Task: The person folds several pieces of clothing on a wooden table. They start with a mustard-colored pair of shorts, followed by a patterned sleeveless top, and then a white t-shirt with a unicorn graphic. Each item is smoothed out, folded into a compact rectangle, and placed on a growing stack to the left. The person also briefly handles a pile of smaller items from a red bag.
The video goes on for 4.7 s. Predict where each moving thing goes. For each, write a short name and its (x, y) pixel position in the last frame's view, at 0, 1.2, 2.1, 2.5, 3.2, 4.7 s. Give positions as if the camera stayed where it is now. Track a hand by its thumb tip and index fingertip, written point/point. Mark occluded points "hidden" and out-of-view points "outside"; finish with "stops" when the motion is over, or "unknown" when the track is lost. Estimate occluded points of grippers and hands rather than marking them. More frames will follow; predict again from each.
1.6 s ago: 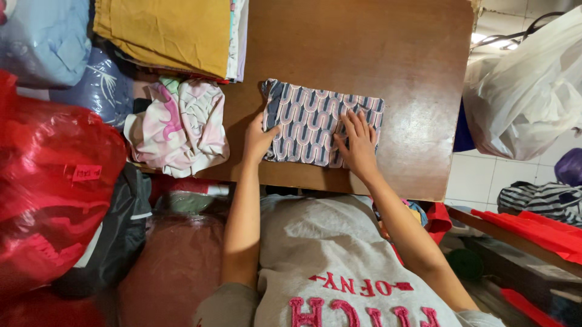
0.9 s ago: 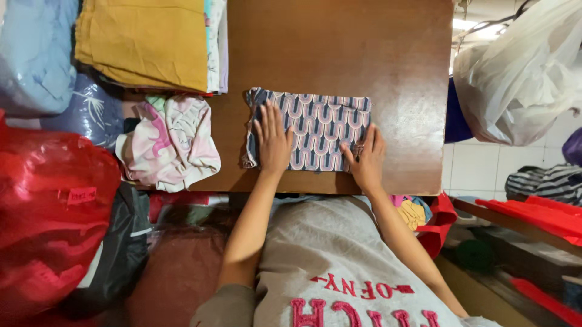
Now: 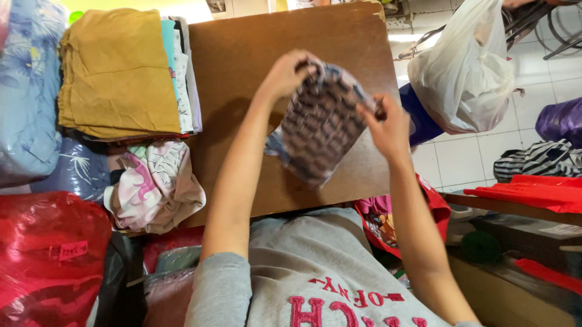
navy and pink patterned sleeveless top: (320, 123) (313, 108) (305, 130) (277, 179) outside (17, 85)
left hand: (314, 70)/(316, 61) (283, 155)/(278, 155) (281, 167)/(274, 164) (233, 190)/(232, 167) outside (80, 127)/(29, 109)
right hand: (360, 107)/(371, 102) (337, 151)/(345, 140) (330, 159)/(327, 150) (319, 153)/(313, 144) (114, 70)/(113, 60) (94, 119)/(81, 83)

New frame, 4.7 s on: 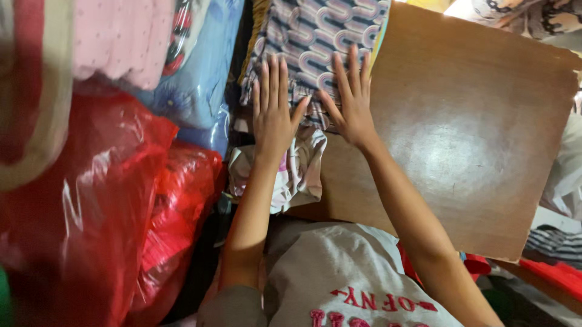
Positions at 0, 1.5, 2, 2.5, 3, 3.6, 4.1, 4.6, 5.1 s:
navy and pink patterned sleeveless top: (316, 50) (341, 80) stops
white and pink unicorn t-shirt: (289, 174) (426, 183) (396, 173) (438, 156) (397, 157) (400, 160) (402, 153) (402, 152) (408, 158)
left hand: (309, 98)/(280, 63) (374, 173)/(375, 158) (366, 216)/(376, 195) (370, 175)/(391, 160) (373, 205)/(378, 192) (448, 223)/(451, 212) (458, 233)/(443, 229) (458, 232)/(438, 230) (449, 247)/(456, 232)
right hand: (321, 94)/(337, 57) (554, 218)/outside (443, 198)/(491, 186) outside (501, 237)/(511, 221) (490, 228)/(502, 226) (463, 239)/(465, 236) (456, 242)/(469, 230) (475, 229)/(468, 226)

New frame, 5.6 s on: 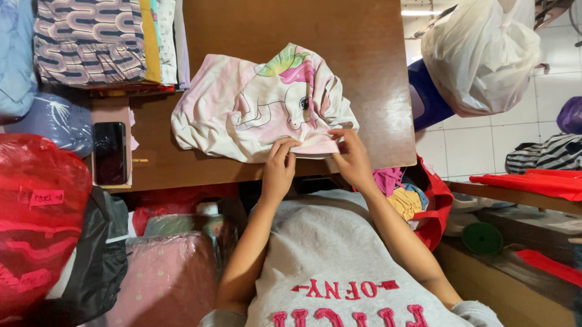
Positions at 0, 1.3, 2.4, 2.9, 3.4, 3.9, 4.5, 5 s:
white and pink unicorn t-shirt: (266, 106) (260, 112) (262, 108) (276, 121) (256, 100) (280, 116) (546, 70) (470, 73)
left hand: (291, 153)/(298, 143) (270, 164)/(270, 152) (269, 160)/(267, 148) (253, 95)/(261, 87) (206, 108)/(204, 95) (254, 139)/(257, 129) (499, 104)/(496, 97) (450, 130)/(447, 116)
right hand: (330, 149)/(330, 131) (355, 135)/(357, 129) (342, 130)/(344, 122) (374, 126)/(375, 109) (329, 125)/(323, 105) (330, 132)/(328, 113) outside (508, 24)/(502, 0)

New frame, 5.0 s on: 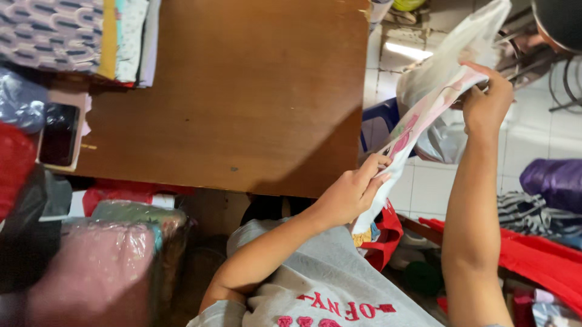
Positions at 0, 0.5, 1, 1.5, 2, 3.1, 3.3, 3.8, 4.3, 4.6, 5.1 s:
white and pink unicorn t-shirt: (420, 125) (239, 105) (255, 107) (225, 114) (226, 116) (270, 126) (259, 120) (248, 106) (246, 65) (241, 59) (242, 83)
left hand: (386, 175)/(387, 161) (184, 156)/(174, 141) (199, 141)/(191, 122) (171, 118)/(157, 92) (198, 140)/(177, 116) (253, 106)/(242, 87) (216, 63)/(217, 47) (161, 49)/(159, 43) outside (192, 97)/(182, 69) (180, 128)/(158, 105)
right hand: (465, 87)/(463, 64) (240, 22)/outside (223, 129)/(225, 106) (212, 119)/(215, 96) (238, 102)/(241, 80) (409, 71)/(410, 68) (370, 82)/(375, 79) (401, 104)/(405, 93) (396, 40)/(414, 22) (297, 113)/(314, 93) (296, 131)/(315, 110)

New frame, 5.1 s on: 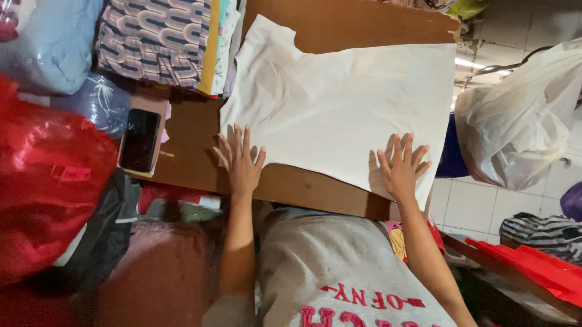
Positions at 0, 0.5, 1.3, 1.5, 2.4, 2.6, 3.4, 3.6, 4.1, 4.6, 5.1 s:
white and pink unicorn t-shirt: (341, 111) (338, 130) (339, 128) (339, 127) (339, 127) (339, 127) (337, 133) (335, 134) (334, 133) (355, 127) (351, 130)
left hand: (265, 149)/(246, 126) (270, 168)/(254, 146) (292, 122)/(280, 98) (291, 118)/(280, 94) (291, 124)/(278, 101) (257, 151)/(264, 139) (228, 162)/(235, 145) (229, 156)/(230, 150) (227, 153)/(222, 145) (246, 149)/(238, 144) (240, 147)/(233, 146)
right hand: (378, 154)/(397, 134) (369, 178)/(383, 156) (347, 146)/(358, 125) (346, 143)/(357, 122) (342, 145)/(357, 124) (309, 170)/(317, 145) (280, 187)/(278, 171) (272, 186)/(269, 176) (284, 147)/(283, 136) (375, 190)/(380, 171) (451, 177)/(449, 174)

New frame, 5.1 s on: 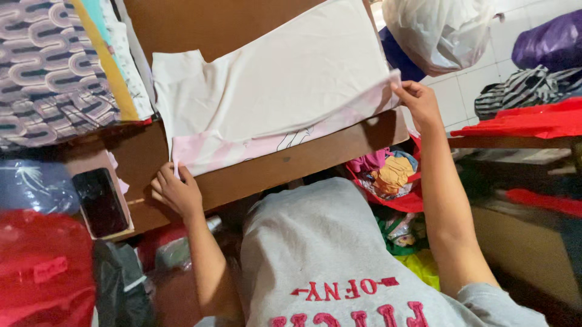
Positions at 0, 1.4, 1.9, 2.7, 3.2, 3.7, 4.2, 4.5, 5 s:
white and pink unicorn t-shirt: (277, 95) (274, 109) (270, 114) (260, 112) (269, 118) (286, 116) (291, 119) (292, 115) (287, 118)
left hand: (181, 164)/(174, 166) (236, 158)/(207, 145) (224, 163)/(199, 150) (154, 131)/(147, 127) (167, 129)/(149, 124) (243, 114)/(228, 91) (220, 132)/(224, 101) (212, 143)/(223, 112) (208, 146)/(215, 116)
right hand: (395, 96)/(392, 94) (340, 125)/(351, 98) (302, 129)/(315, 99) (183, 112)/(174, 106) (205, 154)/(191, 147) (331, 57)/(322, 35) (361, 28)/(354, 21) (389, 74)/(382, 64) (391, 103)/(384, 90)

